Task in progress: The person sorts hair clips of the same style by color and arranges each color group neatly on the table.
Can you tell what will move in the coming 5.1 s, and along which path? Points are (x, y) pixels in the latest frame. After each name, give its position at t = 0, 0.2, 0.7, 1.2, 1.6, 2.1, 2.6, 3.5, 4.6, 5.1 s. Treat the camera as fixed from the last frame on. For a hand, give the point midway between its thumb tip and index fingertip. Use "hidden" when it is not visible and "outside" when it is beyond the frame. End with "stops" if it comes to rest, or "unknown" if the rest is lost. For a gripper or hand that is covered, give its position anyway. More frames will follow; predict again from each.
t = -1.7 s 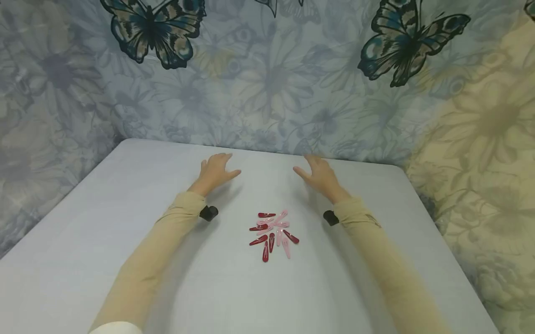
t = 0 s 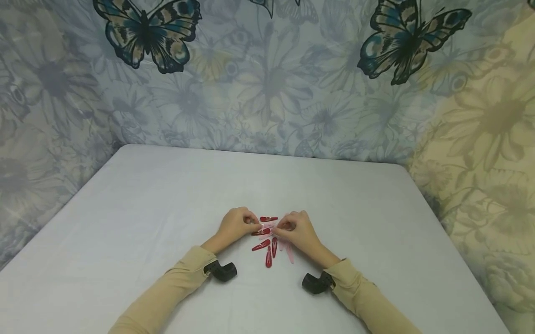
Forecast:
pink hair clip: (267, 225) (268, 226) (268, 225) (267, 224) (266, 223) (264, 222) (260, 223) (224, 207) (190, 185) (188, 184)
left hand: (267, 228) (266, 226) (267, 226) (266, 224) (265, 221) (266, 217) (264, 216) (234, 199) (198, 180) (196, 178)
right hand: (281, 233) (282, 232) (291, 221) (297, 218) (297, 219) (292, 220) stops

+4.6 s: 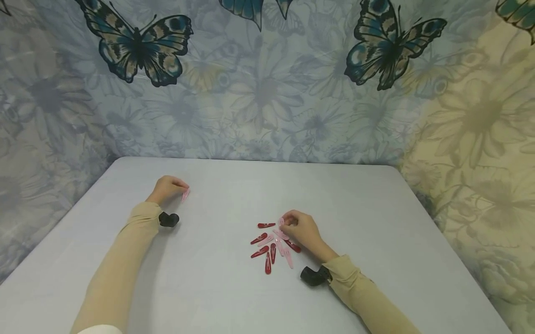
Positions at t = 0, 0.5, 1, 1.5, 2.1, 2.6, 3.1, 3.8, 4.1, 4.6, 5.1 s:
pink hair clip: (280, 225) (281, 225) (281, 225) (281, 225) (281, 224) (281, 223) (283, 226) (277, 219) (257, 207) (232, 200) (213, 196)
right hand: (289, 225) (289, 226) (289, 226) (289, 227) (290, 225) (292, 222) (290, 221) (280, 214) (262, 205) (237, 197) (218, 191)

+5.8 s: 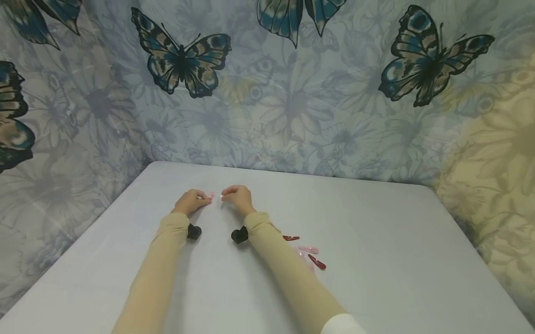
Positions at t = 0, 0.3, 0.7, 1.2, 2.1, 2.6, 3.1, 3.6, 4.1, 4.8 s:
right hand: (229, 196) (224, 199) (225, 199) (223, 199) (222, 198) (224, 195) (234, 190) (248, 199) (266, 208) (291, 226)

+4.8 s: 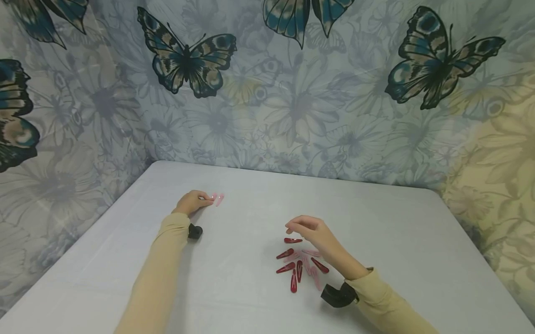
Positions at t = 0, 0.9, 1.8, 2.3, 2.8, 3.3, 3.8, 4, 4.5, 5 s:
pink hair clip: (312, 252) (312, 252) (310, 251) (309, 251) (314, 246) (318, 243) (315, 244) (314, 246) (314, 243) (311, 239)
right hand: (295, 228) (317, 238) (323, 252) (321, 255) (322, 249) (323, 247) (324, 241) (327, 241) (321, 240) (317, 236)

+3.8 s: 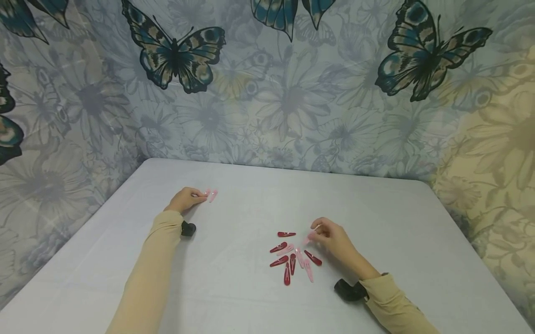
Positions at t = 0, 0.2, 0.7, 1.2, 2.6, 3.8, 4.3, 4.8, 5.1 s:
pink hair clip: (308, 238) (307, 240) (307, 237) (304, 233) (245, 212) (224, 197) stops
right hand: (317, 234) (320, 235) (314, 234) (309, 230) (250, 210) (231, 195) stops

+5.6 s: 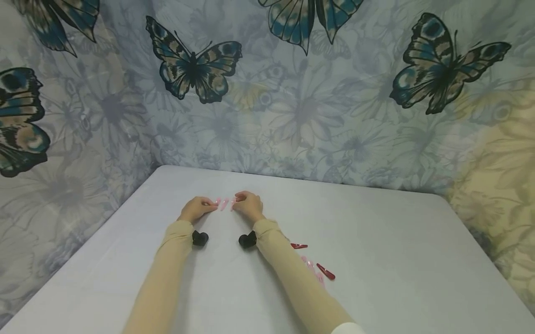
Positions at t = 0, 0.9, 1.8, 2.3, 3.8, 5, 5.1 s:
pink hair clip: hidden hidden (299, 263) (299, 263) (299, 262) (311, 253) (311, 253)
right hand: (241, 202) (253, 192) (289, 201) (318, 222) (310, 259) (313, 245) (313, 244)

